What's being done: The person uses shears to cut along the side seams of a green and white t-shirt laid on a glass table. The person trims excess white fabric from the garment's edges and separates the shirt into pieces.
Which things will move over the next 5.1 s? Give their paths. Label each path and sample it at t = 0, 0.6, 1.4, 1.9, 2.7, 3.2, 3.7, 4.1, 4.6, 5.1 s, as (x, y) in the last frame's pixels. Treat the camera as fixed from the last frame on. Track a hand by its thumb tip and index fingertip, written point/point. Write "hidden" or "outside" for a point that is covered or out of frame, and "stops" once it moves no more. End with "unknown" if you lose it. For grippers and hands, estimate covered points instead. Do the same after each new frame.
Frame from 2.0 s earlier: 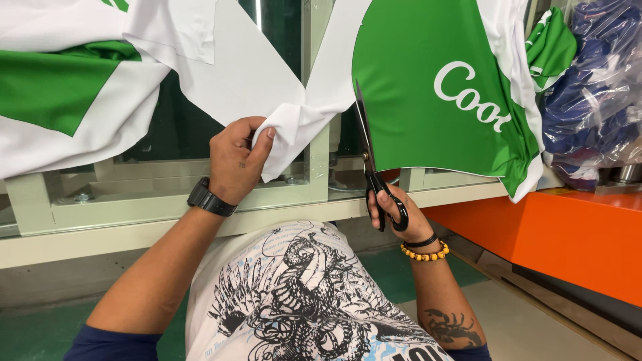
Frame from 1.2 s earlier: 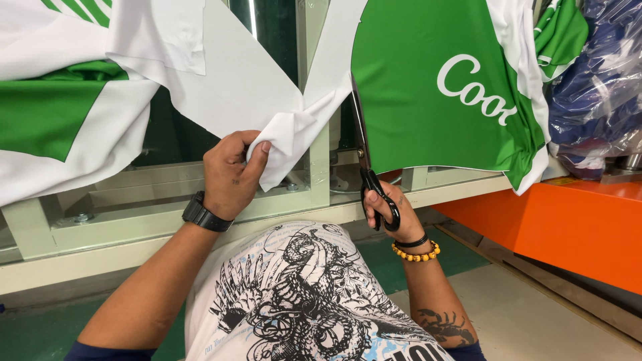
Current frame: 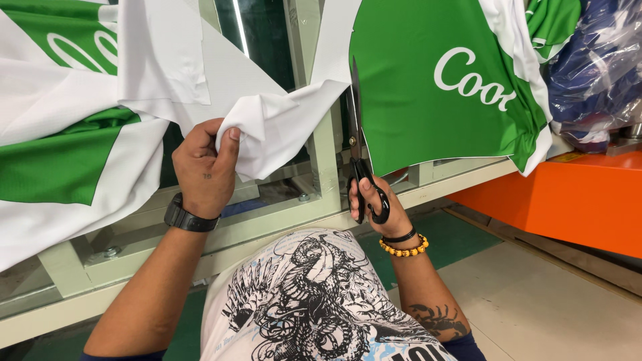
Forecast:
black-handled shears: (357, 152) (354, 149) (346, 143) (347, 130) (339, 130) (341, 124) (343, 114) (340, 114) (348, 163) (386, 157)
green and white "Cool" shirt panel: (441, 78) (441, 78) (441, 78) (441, 78) (441, 78) (441, 78) (441, 78) (441, 78) (445, 70) (462, 66)
white fabric offcut: (256, 115) (250, 110) (236, 92) (236, 93) (227, 88) (223, 84) (223, 84) (218, 80) (220, 22) (227, 28)
left hand: (236, 129)/(232, 123) (227, 124)/(224, 117) (195, 89)/(192, 87) (195, 91)/(192, 92) (178, 85)/(178, 84) (167, 85)/(167, 82) (166, 86)/(167, 82) (158, 79)/(161, 76) outside (313, 88)/(324, 56)
right hand: (366, 179)/(352, 192) (357, 175)/(352, 192) (352, 172)/(337, 188) (351, 158)/(339, 175) (335, 157)/(329, 177) (347, 153)/(328, 168) (350, 141)/(332, 159) (338, 140)/(330, 162) (345, 193)/(338, 201) (379, 188)/(405, 167)

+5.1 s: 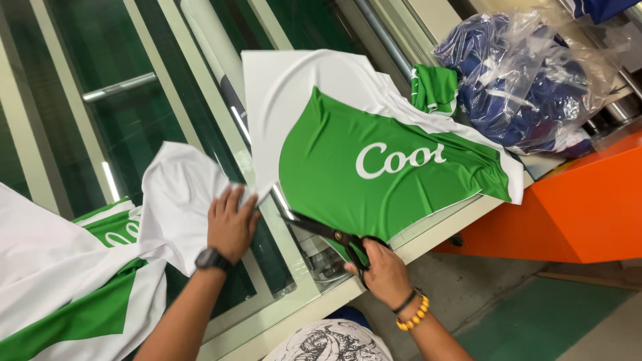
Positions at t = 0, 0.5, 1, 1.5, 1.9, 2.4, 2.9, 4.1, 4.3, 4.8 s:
black-handled shears: (341, 238) (381, 277) (336, 317) (325, 287) (323, 281) (320, 283) (316, 285) (306, 260) (304, 259) (299, 260)
green and white "Cool" shirt panel: (379, 150) (385, 171) (386, 181) (371, 191) stops
white fabric offcut: (191, 201) (204, 228) (207, 233) (205, 233) (204, 236) (203, 235) (201, 232) (195, 229) stops
left hand: (259, 210)/(258, 190) (278, 248)/(267, 225) (295, 264)/(286, 253) (290, 257)/(283, 254) (290, 258)/(284, 255) (286, 251)/(279, 250) (278, 245)/(270, 244) (262, 234)/(254, 235) (263, 234)/(255, 236) (253, 221)/(245, 223)
right hand: (346, 265)/(363, 240) (389, 300)/(402, 273) outside (335, 323)/(334, 330) (330, 311)/(331, 320) (323, 314)/(327, 324) (313, 315)/(318, 330) (308, 284)/(304, 298) (306, 281)/(303, 296) (294, 281)/(296, 299)

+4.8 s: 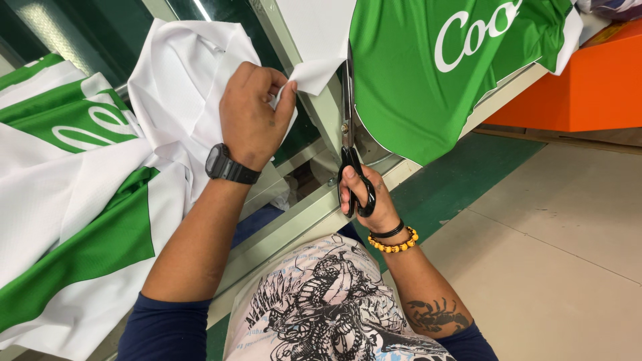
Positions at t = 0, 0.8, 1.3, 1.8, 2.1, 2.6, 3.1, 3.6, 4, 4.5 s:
black-handled shears: (347, 138) (343, 131) (343, 119) (338, 121) (338, 121) (339, 107) (337, 93) (333, 95) (333, 92) (332, 73)
white fabric offcut: (199, 92) (196, 88) (194, 88) (192, 88) (192, 88) (187, 86) (187, 86) (185, 87) stops
left hand: (294, 85)/(282, 90) (282, 73)/(271, 77) unknown
right hand: (347, 165)/(343, 183) (353, 159)/(334, 174) (353, 144)/(334, 163) (337, 143)/(329, 164) (334, 143)/(327, 164) (346, 123)/(324, 146) (342, 102)/(322, 130) (329, 104)/(320, 133) (340, 100)/(315, 129) (339, 67)/(314, 105)

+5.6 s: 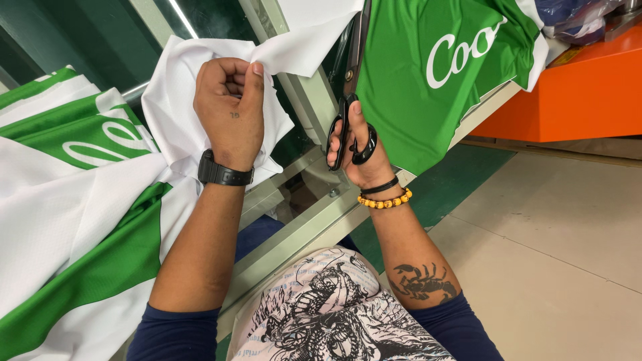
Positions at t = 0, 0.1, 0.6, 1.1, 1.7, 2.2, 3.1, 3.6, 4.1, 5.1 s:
black-handled shears: (349, 88) (351, 81) (354, 74) (353, 76) (359, 55) (361, 53) (364, 44) (363, 34) (363, 33) outside
white fabric offcut: (191, 102) (189, 101) (189, 103) (189, 102) (182, 102) (183, 103) (177, 102) (175, 103) (176, 103) (224, 72)
left hand: (258, 61)/(252, 70) (257, 61)/(250, 68) (258, 61)/(251, 71) (254, 59)/(247, 67) (239, 50)/(235, 61) (237, 54)/(234, 64) (225, 44)/(221, 54) (224, 44)/(222, 54) (226, 44)/(222, 54) (209, 41)/(207, 48)
right hand: (356, 87)/(333, 118) (360, 77)/(333, 112) (363, 66)/(339, 105) (350, 70)/(343, 106) (373, 36)/(345, 82) (370, 38)/(349, 82) (382, 35)/(354, 80) (376, 12)/(355, 62) (357, 15)/(354, 61) outside/(355, 26)

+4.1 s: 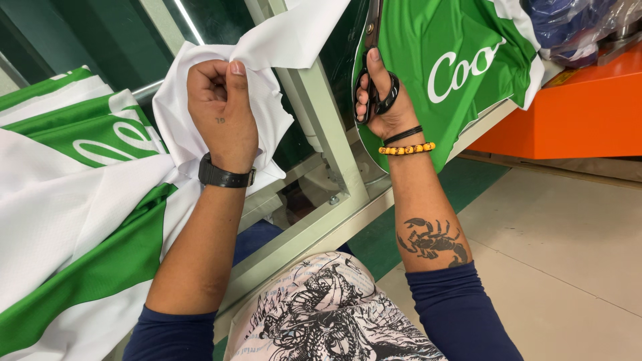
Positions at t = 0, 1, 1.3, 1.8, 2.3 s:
black-handled shears: (371, 48) (378, 0) outside outside outside
white fabric offcut: (186, 106) (234, 79) (234, 68) (237, 71) (252, 72)
left hand: (238, 52)/(233, 61) (221, 48)/(219, 55) (215, 37)/(213, 44) (202, 29)/(202, 38) (210, 18)/(209, 27)
right hand: (366, 31)/(360, 73) outside/(363, 41) outside/(371, 4) outside outside

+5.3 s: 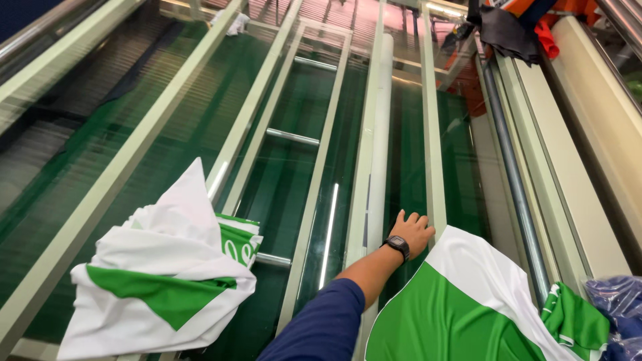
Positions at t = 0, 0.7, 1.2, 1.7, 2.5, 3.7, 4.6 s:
black-handled shears: hidden hidden hidden outside (471, 322) outside outside
green and white "Cool" shirt panel: (466, 316) outside outside (448, 198) (417, 264) (410, 281) (401, 342)
left hand: (429, 234)/(436, 227) (457, 286)/(452, 267) (330, 280)/(342, 262) (265, 107)/(271, 95) outside/(348, 334) outside outside

